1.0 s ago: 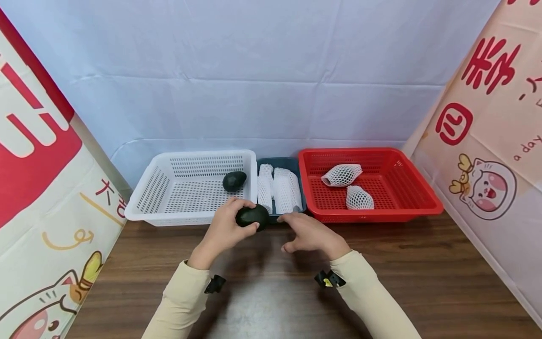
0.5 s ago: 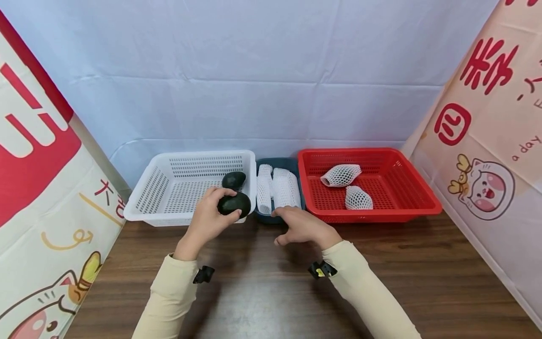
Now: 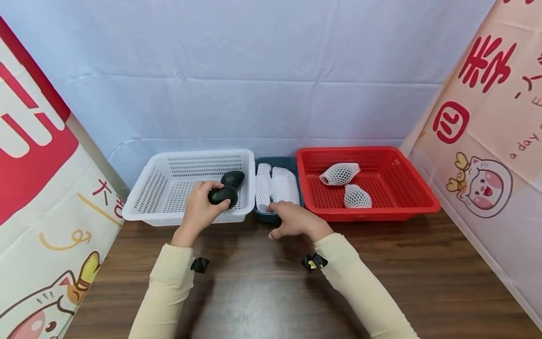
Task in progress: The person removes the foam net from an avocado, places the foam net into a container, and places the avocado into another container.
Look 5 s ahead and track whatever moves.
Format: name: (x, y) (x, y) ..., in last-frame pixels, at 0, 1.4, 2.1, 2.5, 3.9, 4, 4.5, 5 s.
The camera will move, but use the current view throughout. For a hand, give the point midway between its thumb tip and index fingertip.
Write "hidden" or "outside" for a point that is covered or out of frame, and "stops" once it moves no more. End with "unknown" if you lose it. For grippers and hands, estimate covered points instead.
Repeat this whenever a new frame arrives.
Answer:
dark green avocado: (223, 196) hidden (198, 207) stops
left hand: (232, 194) (234, 196) (251, 198) (269, 199) (316, 205) (318, 206) (321, 209) (322, 211)
right hand: (274, 223) (272, 214) (287, 210) (297, 203) (343, 191) (346, 192) (348, 193) (350, 199)

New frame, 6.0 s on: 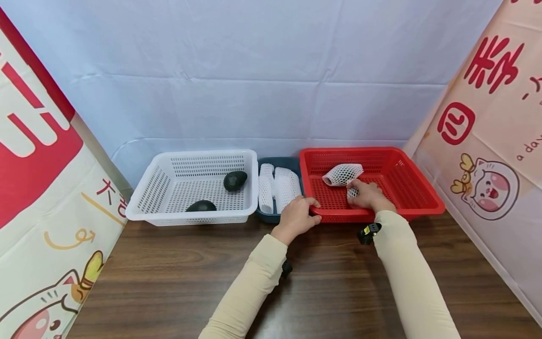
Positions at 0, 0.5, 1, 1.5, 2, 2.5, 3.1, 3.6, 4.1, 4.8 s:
dark green avocado: (356, 194) (355, 188) (350, 187) (345, 193) (342, 197) (332, 205) (316, 223) (300, 236) (289, 242) (285, 244)
white foam net sleeve: (353, 193) (353, 188) (348, 186) (343, 192) (338, 195) (329, 204) (313, 222) (298, 237) (288, 242) (285, 245)
left hand: (325, 212) (325, 212) (325, 212) (325, 212) (314, 217) (304, 222) (295, 224) (293, 230) (288, 240) (285, 244)
right hand: (353, 195) (354, 186) (348, 186) (344, 192) (344, 196) (339, 203) (323, 220) (309, 233) (301, 236) (297, 239)

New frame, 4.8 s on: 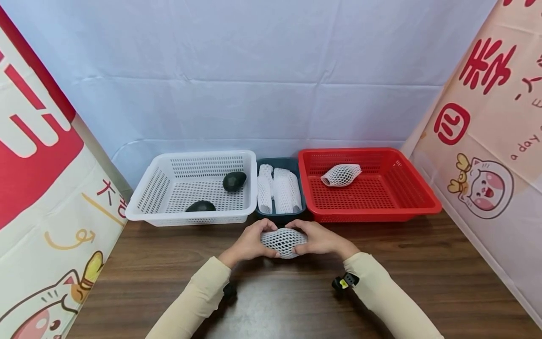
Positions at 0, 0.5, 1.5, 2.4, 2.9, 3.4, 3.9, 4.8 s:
dark green avocado: (284, 243) (284, 246) (285, 246) (286, 246) (287, 245) (288, 246) (293, 246) (296, 247)
left hand: (284, 243) (284, 245) (284, 247) (285, 247) (284, 246) (284, 247) (280, 248) (269, 250)
right hand: (295, 239) (295, 242) (319, 248) (310, 242) (306, 242) stops

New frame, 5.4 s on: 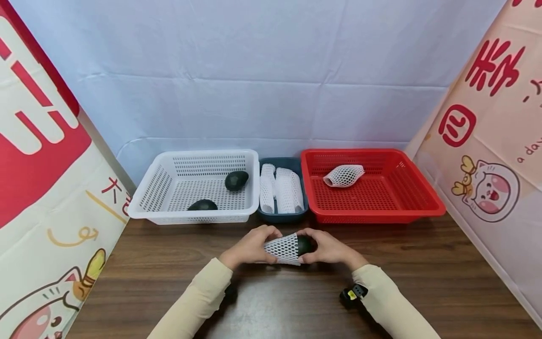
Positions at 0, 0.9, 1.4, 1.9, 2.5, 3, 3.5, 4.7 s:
dark green avocado: (297, 247) (297, 247) (303, 245) (309, 245) (309, 245) (318, 243) (327, 240) (348, 237)
white foam net sleeve: (282, 250) (281, 251) (273, 251) (261, 250) (260, 250) (263, 241) (274, 226) (283, 193)
left hand: (285, 249) (288, 251) (278, 248) (266, 246) (265, 245) (272, 232) (279, 213) (282, 184)
right hand: (303, 246) (301, 249) (306, 244) (314, 243) (316, 243) (326, 241) (334, 239) (356, 237)

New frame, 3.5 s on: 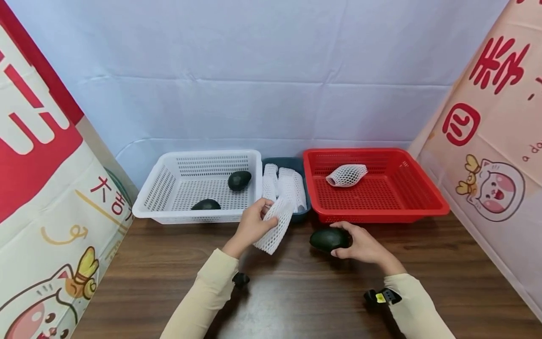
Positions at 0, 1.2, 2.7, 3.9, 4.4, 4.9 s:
dark green avocado: (329, 239) (351, 237) (350, 241) (325, 238) (314, 238) (300, 237)
white foam net sleeve: (276, 225) (285, 193) (283, 184) (275, 185) stops
left hand: (281, 213) (284, 183) (286, 176) (287, 213) (290, 230) (294, 235)
right hand: (337, 239) (359, 236) (357, 239) (333, 237) (322, 237) (309, 238)

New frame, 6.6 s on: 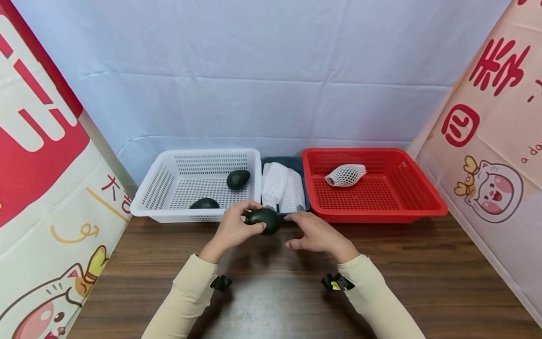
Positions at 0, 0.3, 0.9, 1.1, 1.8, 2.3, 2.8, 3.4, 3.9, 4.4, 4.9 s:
dark green avocado: (263, 221) (249, 210) (226, 195) (224, 192) (240, 189) stops
left hand: (269, 217) (255, 206) (232, 190) (231, 188) (229, 187) (235, 189) (249, 194) (266, 197) (279, 202) (290, 206) (299, 208)
right hand: (292, 231) (285, 226) (275, 219) (271, 217) (269, 215) (270, 215) (281, 212) (297, 205) (312, 202) (323, 197) (331, 192)

